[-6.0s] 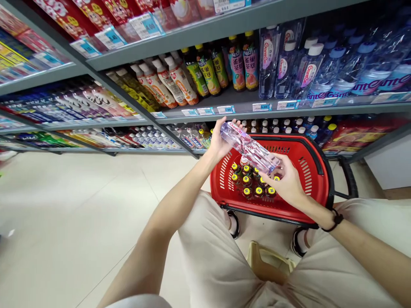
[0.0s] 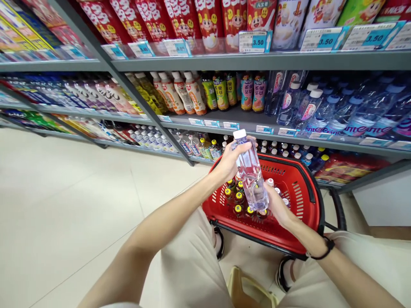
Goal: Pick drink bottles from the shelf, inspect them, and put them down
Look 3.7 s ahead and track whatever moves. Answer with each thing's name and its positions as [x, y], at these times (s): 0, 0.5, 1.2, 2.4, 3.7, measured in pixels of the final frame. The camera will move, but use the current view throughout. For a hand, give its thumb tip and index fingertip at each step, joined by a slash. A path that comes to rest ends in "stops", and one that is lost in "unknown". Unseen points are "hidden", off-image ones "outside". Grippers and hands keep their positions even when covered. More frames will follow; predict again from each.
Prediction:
clear water bottle with white cap: [251, 174] [248, 171] [248, 174] [254, 163] [289, 214]
left hand: [252, 143]/[254, 140] [242, 133]/[246, 137] [248, 137]/[248, 141] [229, 127]/[237, 135] [290, 227]/[287, 210]
right hand: [260, 182]/[248, 192] [259, 188]/[249, 192] [259, 191]/[250, 196] [270, 185]/[275, 172] [305, 200]/[305, 199]

